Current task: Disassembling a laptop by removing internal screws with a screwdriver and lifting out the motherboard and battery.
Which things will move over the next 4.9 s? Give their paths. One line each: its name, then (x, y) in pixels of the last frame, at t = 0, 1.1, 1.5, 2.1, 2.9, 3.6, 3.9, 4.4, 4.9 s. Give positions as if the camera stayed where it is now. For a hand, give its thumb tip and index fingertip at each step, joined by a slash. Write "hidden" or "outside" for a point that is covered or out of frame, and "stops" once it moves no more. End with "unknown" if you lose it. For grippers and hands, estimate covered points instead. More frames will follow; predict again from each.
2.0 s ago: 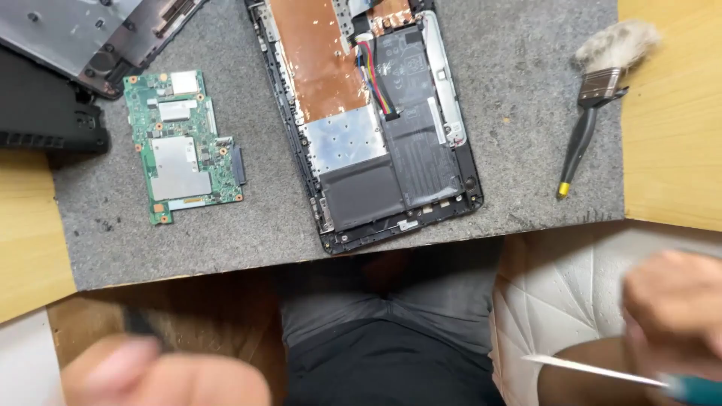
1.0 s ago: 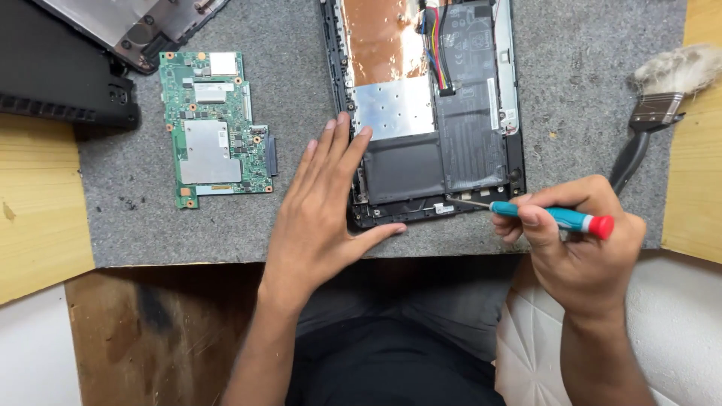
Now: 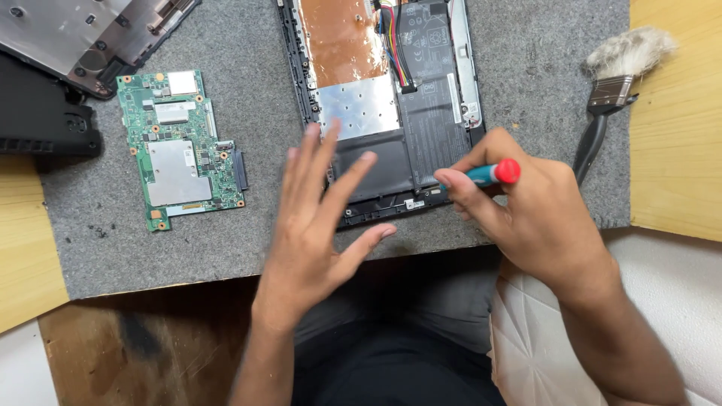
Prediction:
teal screwdriver with red cap: (474, 177) hidden hidden hidden hidden (371, 145) (422, 161) (415, 167) (419, 167)
left hand: (394, 225)/(373, 153) (442, 191)/(429, 179) (438, 182)/(409, 181) (433, 189)/(417, 175) (444, 196)/(416, 158) (401, 168)/(394, 151) (429, 181)/(418, 161) (426, 181)/(422, 166) (432, 184)/(423, 167)
right hand: (445, 180)/(467, 176) (435, 175)/(399, 125) (418, 185)/(383, 142) (417, 187)/(384, 137) (422, 185)/(388, 137) (453, 193)/(455, 183) (493, 167)/(484, 155) (503, 163)/(494, 148) (512, 168)/(503, 150)

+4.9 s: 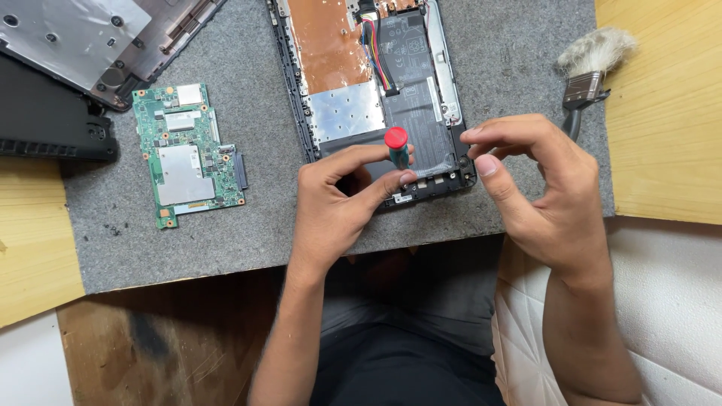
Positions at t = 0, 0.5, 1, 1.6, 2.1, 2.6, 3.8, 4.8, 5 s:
teal screwdriver with red cap: (400, 158) (405, 155) (414, 158) (418, 168) (432, 162) (482, 146) (483, 161) (612, 220) (594, 262)
left hand: (413, 173)/(404, 159) (415, 175)/(401, 154) (422, 174)/(412, 154) (412, 183)/(414, 165) (422, 205)/(411, 146) (407, 188)/(404, 184) (399, 183)/(404, 181) (485, 124)/(484, 119) (545, 132)/(541, 131)
right hand: (481, 153)/(472, 137) (490, 153)/(482, 138) (499, 157)/(489, 139) (414, 174)/(396, 139) (448, 158)/(432, 144) (514, 134)/(528, 121) (508, 148)/(518, 139) (668, 232)/(659, 214) (646, 274)/(637, 261)

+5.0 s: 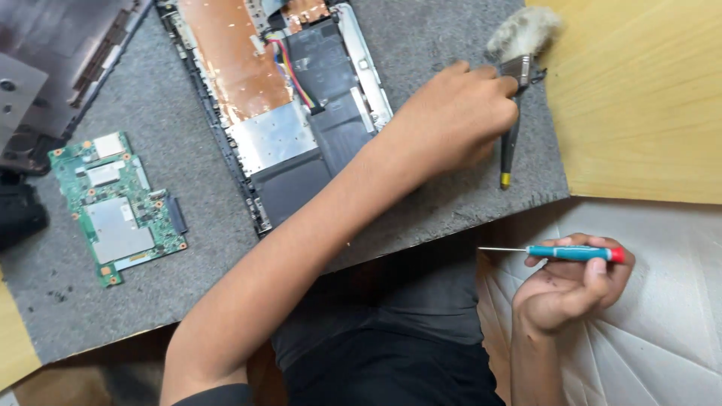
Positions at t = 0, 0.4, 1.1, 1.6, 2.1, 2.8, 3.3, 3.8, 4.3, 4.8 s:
teal screwdriver with red cap: (553, 251) (538, 226) (411, 98) (393, 99) (386, 89) (379, 88) (378, 93) (386, 105) (366, 105) (345, 105)
left hand: (486, 125)/(482, 125) (426, 148)/(428, 127) (327, 215)/(321, 173) (332, 133)/(338, 106) (368, 114)/(385, 111) (361, 118)/(371, 121) (365, 118)/(374, 124) (394, 122)/(387, 117) (384, 107)/(385, 74) (358, 107)/(343, 97)
right hand: (601, 260)/(595, 245) (585, 225)/(579, 212) (430, 92)/(437, 71) (400, 92)/(415, 74) (385, 83)/(398, 60) (377, 87)/(384, 65) (374, 91)/(383, 71) (370, 73)/(352, 59) (331, 94)/(310, 9) (299, 121)/(271, 43)

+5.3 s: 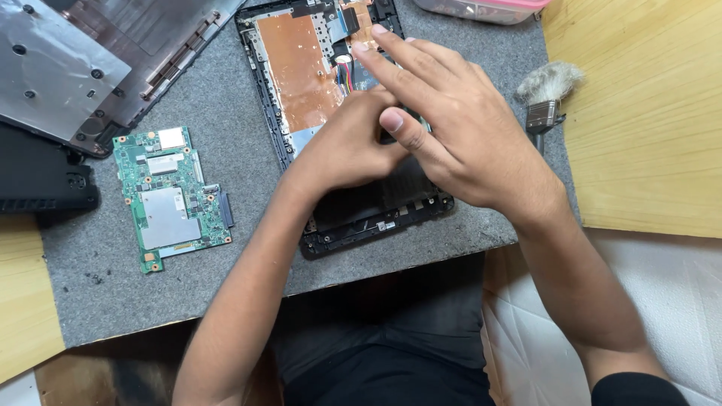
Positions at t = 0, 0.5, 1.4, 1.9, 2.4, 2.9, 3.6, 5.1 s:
left hand: (407, 128)/(401, 127) (420, 105)/(401, 113) (456, 139)/(448, 107) (450, 129)/(452, 118) (402, 46)/(416, 59) (399, 51)/(413, 69) (397, 53)/(409, 68) outside/(263, 24)
right hand: (384, 119)/(358, 56) (397, 93)/(370, 31) (471, 81)/(433, 24) (447, 98)/(449, 61) (448, 91)/(452, 77) (446, 96)/(451, 81) (439, 101)/(446, 86) unknown

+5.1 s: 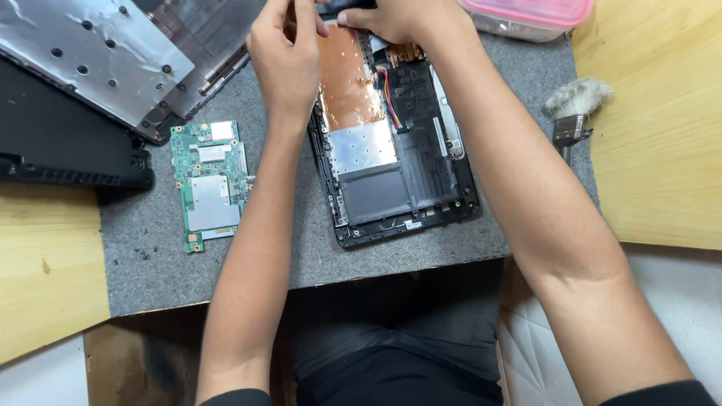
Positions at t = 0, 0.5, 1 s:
left hand: outside/(319, 30) (369, 37)/(374, 38) (373, 54)/(382, 53)

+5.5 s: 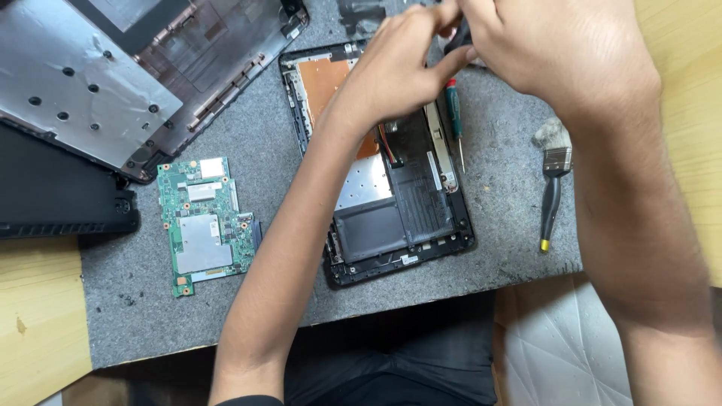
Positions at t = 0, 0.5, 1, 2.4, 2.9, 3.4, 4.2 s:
black-handled screwdriver: (456, 41) (462, 27) (453, 24) (462, 40) (466, 43) (447, 53) (467, 29)
left hand: (472, 56)/(453, 32) (476, 63)/(470, 31) (460, 52)/(463, 32) (455, 55)/(469, 39) (479, 69)/(464, 42) (460, 54)/(451, 36) (442, 83)/(443, 55)

